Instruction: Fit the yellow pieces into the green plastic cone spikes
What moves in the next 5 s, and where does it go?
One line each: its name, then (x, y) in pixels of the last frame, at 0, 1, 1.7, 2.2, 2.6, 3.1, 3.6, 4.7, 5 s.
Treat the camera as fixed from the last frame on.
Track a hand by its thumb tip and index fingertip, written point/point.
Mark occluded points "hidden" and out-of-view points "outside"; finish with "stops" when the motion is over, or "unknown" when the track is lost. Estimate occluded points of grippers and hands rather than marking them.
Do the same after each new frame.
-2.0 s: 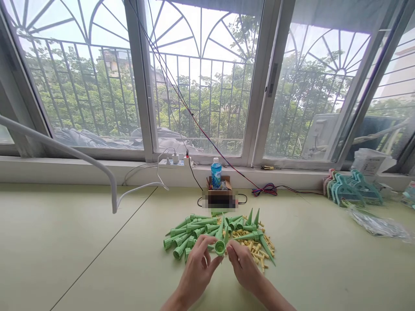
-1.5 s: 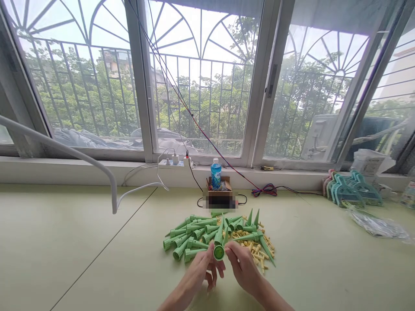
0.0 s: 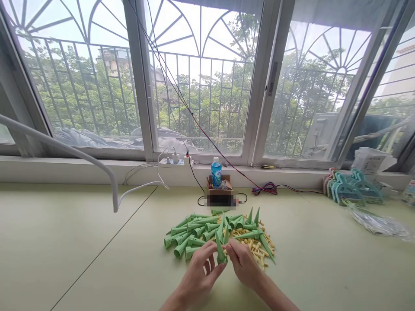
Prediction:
green plastic cone spike: (220, 252) (223, 246) (222, 263) (223, 261) (222, 258) (219, 259) (220, 248) (220, 253) (220, 250)
left hand: (228, 263)/(229, 256) (218, 242)/(220, 258) (224, 252)/(218, 265) (225, 256)/(217, 264) (225, 255)/(223, 259) (225, 251)/(222, 256) (224, 255)/(226, 248) (221, 247)/(220, 264) (225, 256)/(227, 257)

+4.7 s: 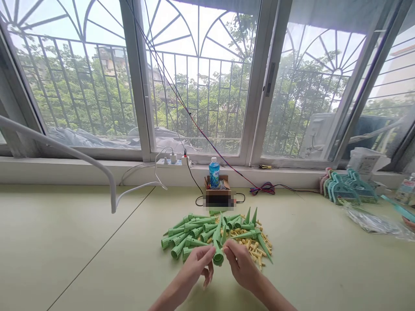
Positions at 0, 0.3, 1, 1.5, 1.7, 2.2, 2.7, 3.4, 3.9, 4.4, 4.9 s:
green plastic cone spike: (218, 254) (218, 251) (218, 251) (219, 246) (218, 254) (220, 263) (220, 261) (217, 251) stops
left hand: (218, 247)/(218, 264) (222, 256)/(224, 258) (222, 257)/(227, 250) (215, 240)/(218, 260) (219, 245)/(221, 262) (222, 255)/(217, 263) (223, 257)/(221, 259) (222, 256)/(225, 248) (219, 253)/(219, 241) (217, 248)/(219, 238) (221, 251)/(220, 235)

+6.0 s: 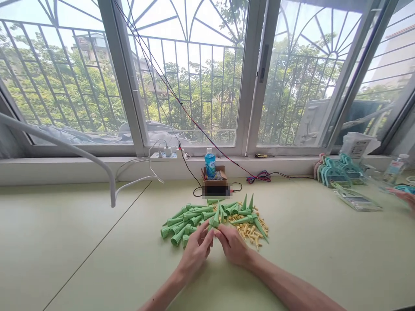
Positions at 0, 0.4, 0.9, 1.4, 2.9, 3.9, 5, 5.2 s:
left hand: (214, 229)/(213, 219) (216, 230)/(215, 218) (215, 229)/(213, 219) (216, 230)/(216, 218) (216, 231)/(217, 219) (215, 227)/(219, 225) (218, 236)/(220, 228) (220, 237)/(219, 227)
right hand: (218, 232)/(221, 243) (218, 232)/(223, 242) (216, 231)/(221, 243) (218, 232)/(222, 243) (217, 232)/(225, 242) (220, 225)/(228, 238) (219, 228)/(229, 242) (220, 228)/(229, 243)

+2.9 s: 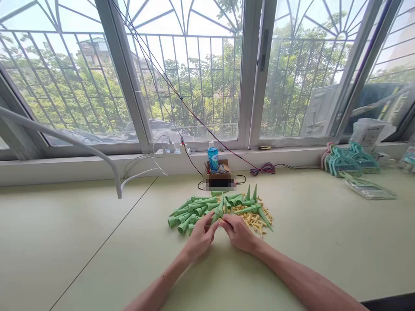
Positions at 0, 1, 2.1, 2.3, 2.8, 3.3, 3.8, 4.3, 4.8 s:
green plastic cone spike: (215, 219) (218, 223) (220, 221) (219, 222) (219, 222) (220, 222) (219, 223) (219, 223) (219, 236)
left hand: (220, 221)/(221, 210) (219, 216)/(222, 216) (222, 225)/(224, 218) (224, 226)/(223, 217) (223, 227)/(224, 219) (223, 226)/(224, 218) (225, 227)/(223, 215) (225, 228)/(221, 208) (224, 231)/(221, 220)
right hand: (221, 222)/(229, 231) (223, 216)/(232, 228) (223, 218)/(233, 231) (223, 218)/(233, 231) (222, 219)/(233, 233) (223, 219)/(233, 232) (223, 218)/(233, 231) (223, 219)/(232, 230) (236, 203)/(237, 217)

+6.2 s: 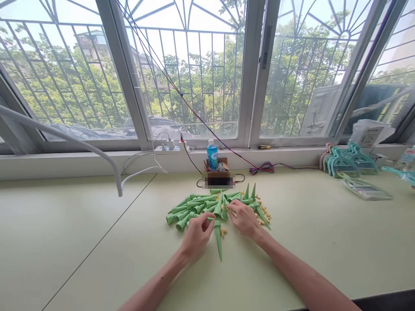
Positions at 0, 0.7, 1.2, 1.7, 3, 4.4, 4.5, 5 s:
green plastic cone spike: (219, 238) (219, 238) (219, 238) (218, 238) (218, 238) (215, 227) (214, 223) (212, 221)
small yellow plastic valve: (224, 232) (224, 232) (224, 232) (224, 232) (223, 233) (220, 220) (218, 216) (217, 214)
left hand: (215, 221)/(216, 222) (216, 223)/(218, 226) (216, 223)/(218, 225) (221, 228)/(220, 221) (221, 233)/(222, 223) (218, 222)/(217, 213) (216, 218)/(214, 210) (215, 217)/(212, 209)

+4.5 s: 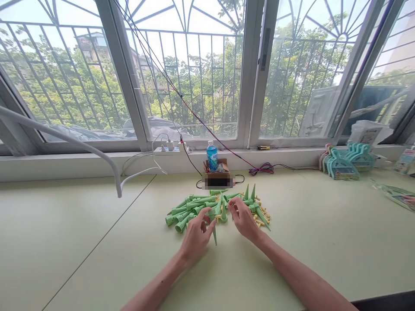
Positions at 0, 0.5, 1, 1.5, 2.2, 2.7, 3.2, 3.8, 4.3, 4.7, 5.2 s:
right hand: (230, 205)/(228, 208) (225, 212)/(222, 218) (225, 212)/(223, 218) (224, 213)/(225, 219) (223, 215)/(223, 221) (223, 215)/(223, 221) (221, 220)/(221, 219) (221, 218)/(222, 223) (221, 216)/(226, 226) (222, 214)/(228, 227) (220, 219)/(222, 222)

